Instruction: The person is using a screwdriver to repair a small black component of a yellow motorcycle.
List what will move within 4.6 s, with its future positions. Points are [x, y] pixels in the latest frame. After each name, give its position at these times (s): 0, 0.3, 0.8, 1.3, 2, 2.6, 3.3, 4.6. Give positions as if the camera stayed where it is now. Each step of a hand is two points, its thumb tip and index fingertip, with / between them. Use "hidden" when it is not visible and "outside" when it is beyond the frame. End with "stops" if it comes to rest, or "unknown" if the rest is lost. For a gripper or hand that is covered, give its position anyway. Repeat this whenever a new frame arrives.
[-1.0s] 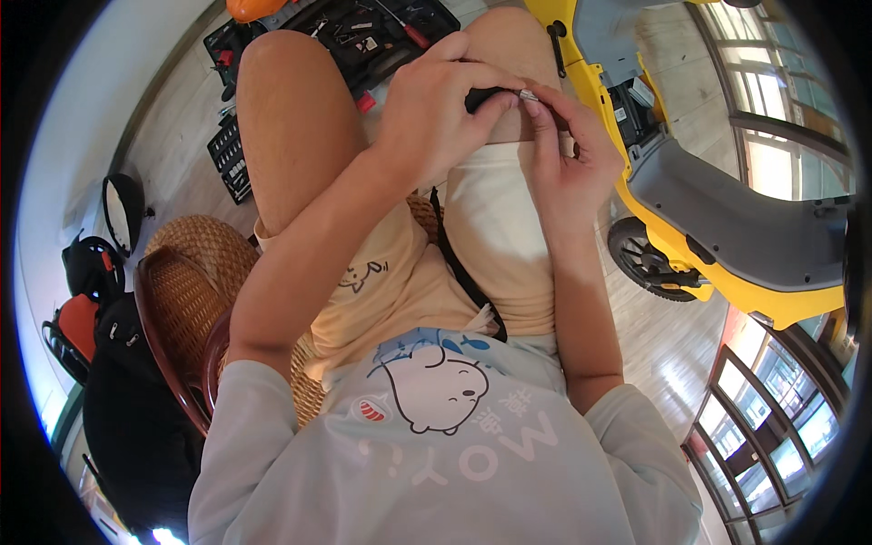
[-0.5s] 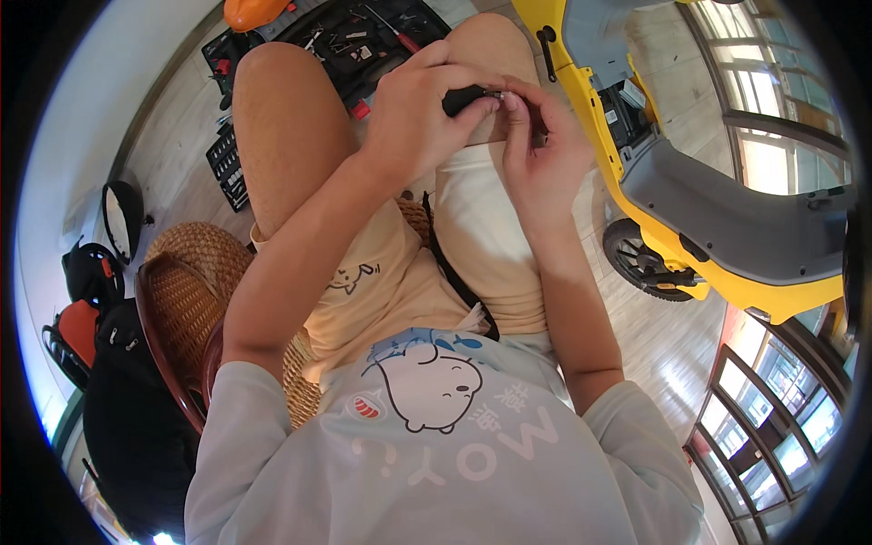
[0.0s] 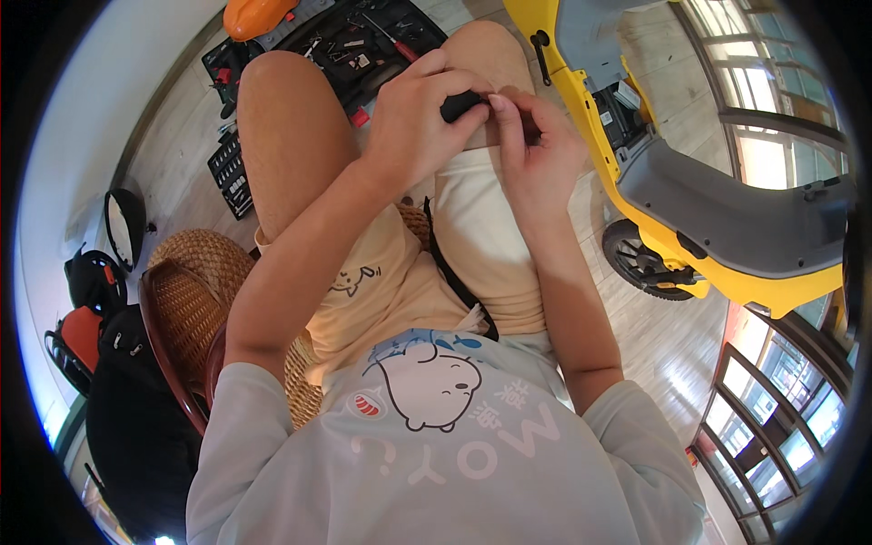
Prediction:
small black component with metal tip and wire: [461, 105] [462, 105] [459, 106] [461, 105] [465, 105] [481, 110] [509, 111] [503, 100]
left hand: [475, 106]/[480, 87] [476, 109]/[484, 85] [477, 108]/[482, 89] [481, 111]/[486, 86] [481, 110]/[489, 78] [490, 113]/[491, 79] [507, 115]/[513, 96] [494, 112]/[497, 87]
right hand: [495, 103]/[506, 98] [502, 108]/[511, 99] [499, 105]/[508, 102] [500, 103]/[506, 100] [500, 112]/[510, 113] [511, 106]/[519, 109] [530, 100]/[541, 112] [512, 92]/[511, 127]

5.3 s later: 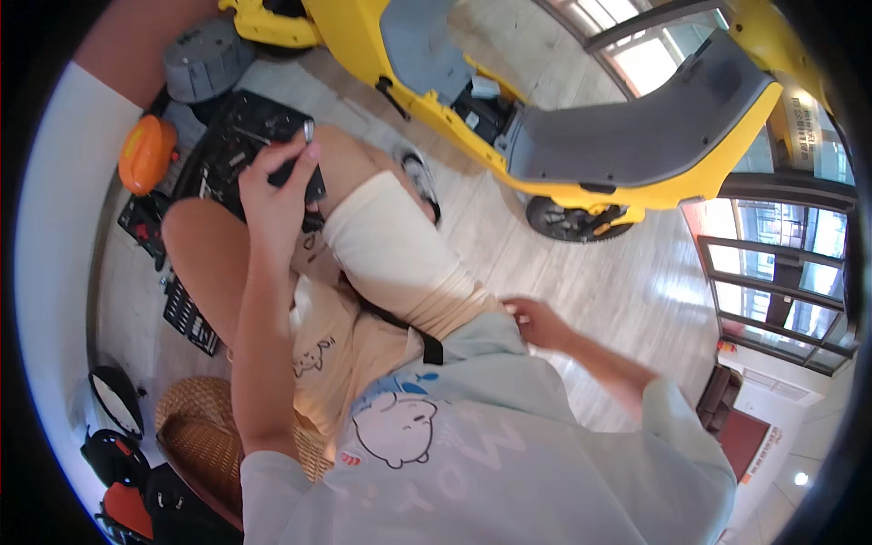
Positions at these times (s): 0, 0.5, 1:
right hand: [513, 317]/[497, 307] [490, 303]/[483, 291] [497, 293]/[493, 274]

